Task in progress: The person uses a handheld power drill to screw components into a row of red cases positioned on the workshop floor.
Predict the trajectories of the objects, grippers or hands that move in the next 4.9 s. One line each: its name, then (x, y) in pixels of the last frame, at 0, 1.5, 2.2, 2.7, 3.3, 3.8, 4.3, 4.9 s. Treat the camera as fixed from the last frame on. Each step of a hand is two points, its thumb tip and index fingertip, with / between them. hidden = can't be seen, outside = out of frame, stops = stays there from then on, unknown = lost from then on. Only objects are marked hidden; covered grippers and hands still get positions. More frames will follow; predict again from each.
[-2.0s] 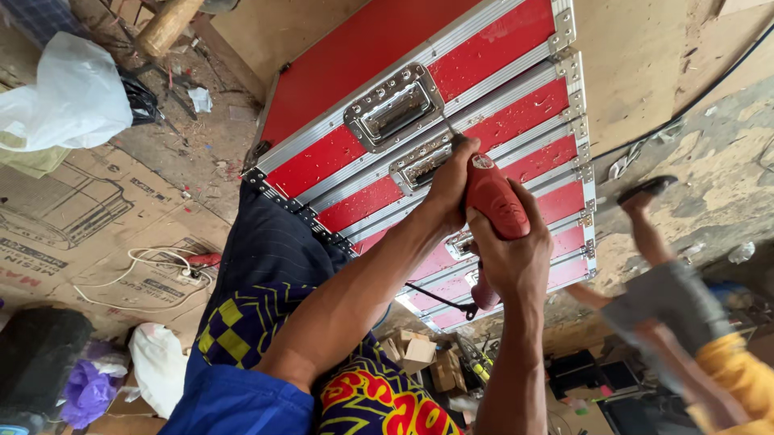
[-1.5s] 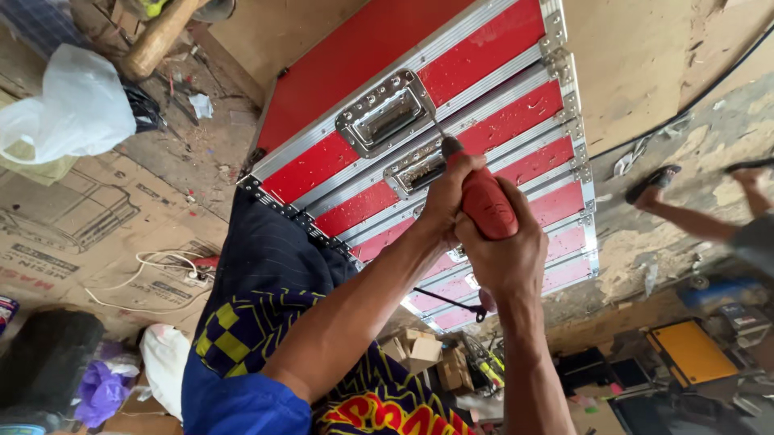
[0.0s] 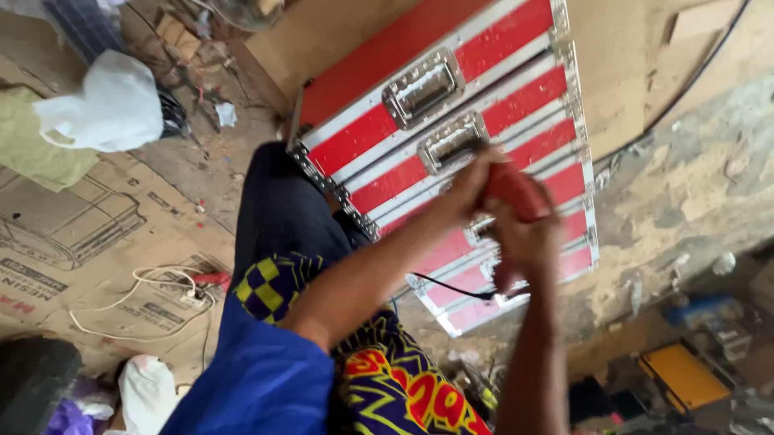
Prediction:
red corded power drill: (510, 196) (446, 185) (449, 173) (476, 197) (442, 143) (435, 141) (424, 140) (421, 142)
left hand: (498, 144)/(506, 166) (433, 151)/(441, 162) (435, 131)/(443, 145) (449, 148)/(466, 164) (418, 100)/(437, 114) (412, 99)/(432, 112) (417, 104)/(428, 119) (417, 109)/(426, 123)
right hand: (494, 201)/(511, 175) (431, 194)/(455, 163) (431, 183)/(454, 151) (449, 201)/(475, 167) (406, 142)/(431, 119) (400, 142)/(427, 117) (398, 149)/(428, 109) (403, 155)/(436, 110)

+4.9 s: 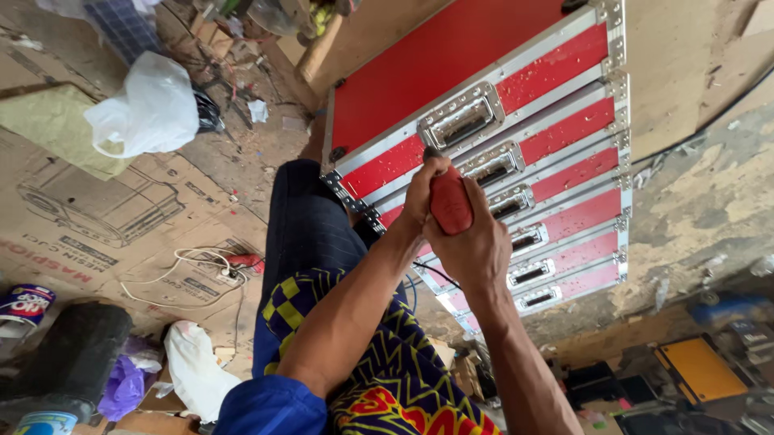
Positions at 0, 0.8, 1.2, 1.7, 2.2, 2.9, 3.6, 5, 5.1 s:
red corded power drill: (449, 201) (447, 196) (455, 187) (458, 190) (458, 193) (456, 194) (495, 212) (556, 164) (557, 164)
left hand: (447, 162)/(455, 174) (440, 151)/(447, 167) (446, 144)/(453, 154) (452, 147)/(460, 156) (449, 150)/(457, 161) (446, 153)/(454, 163) (475, 155)/(489, 168) (541, 95)/(565, 113) (540, 95)/(562, 113)
right hand: (431, 222)/(466, 178) (422, 222)/(456, 180) (425, 215)/(452, 177) (432, 219)/(456, 178) (429, 223)/(457, 179) (431, 223)/(460, 178) (467, 235)/(490, 198) (546, 163)/(552, 145) (545, 162)/(552, 143)

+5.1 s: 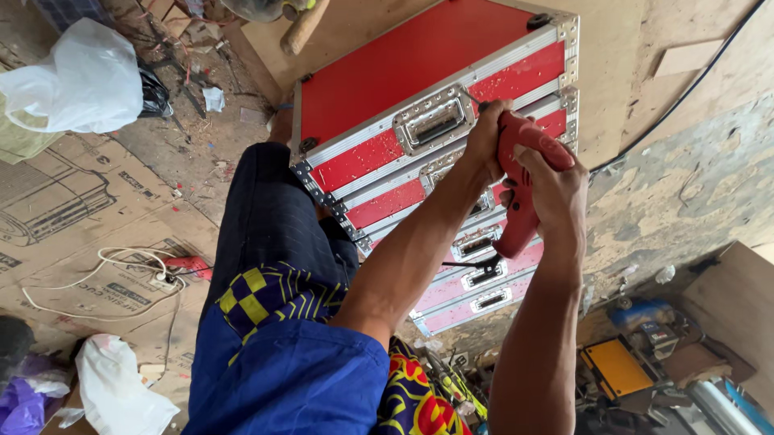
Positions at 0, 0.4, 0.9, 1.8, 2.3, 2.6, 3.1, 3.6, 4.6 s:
red corded power drill: (524, 157) (522, 154) (528, 141) (521, 140) (518, 136) (522, 130) (505, 120) (518, 299) outside
left hand: (508, 98)/(526, 116) (505, 102)/(522, 120) (506, 109)/(515, 124) (499, 107)/(509, 122) (496, 101)/(508, 115) (501, 88)/(517, 103) (493, 58)/(524, 76) (518, 245)/(512, 245) (86, 221)/(66, 204)
right hand: (520, 149)/(524, 135) (511, 148)/(521, 135) (510, 151)/(527, 130) (501, 155)/(523, 130) (499, 152)/(521, 123) (503, 145)/(520, 120) (492, 130)/(509, 103) (509, 301)/(504, 280) outside

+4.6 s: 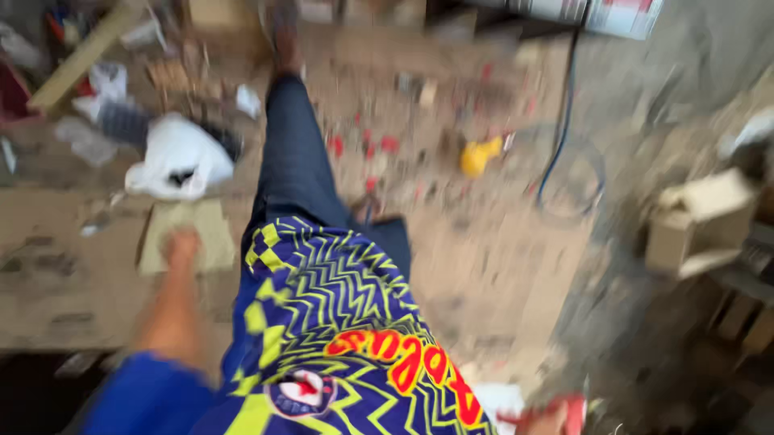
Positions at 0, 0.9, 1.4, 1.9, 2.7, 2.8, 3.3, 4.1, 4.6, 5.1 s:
red corded power drill: (559, 414) hidden hidden outside (429, 319) (424, 319) (424, 319) hidden hidden hidden
left hand: (206, 218)/(195, 223) (244, 214)/(242, 211) outside (235, 287)/(220, 273) (276, 275)/(261, 254) (266, 297)/(248, 273) (298, 312)/(282, 294) (327, 237)/(324, 235) (376, 137)/(363, 140) (422, 96)/(411, 100)

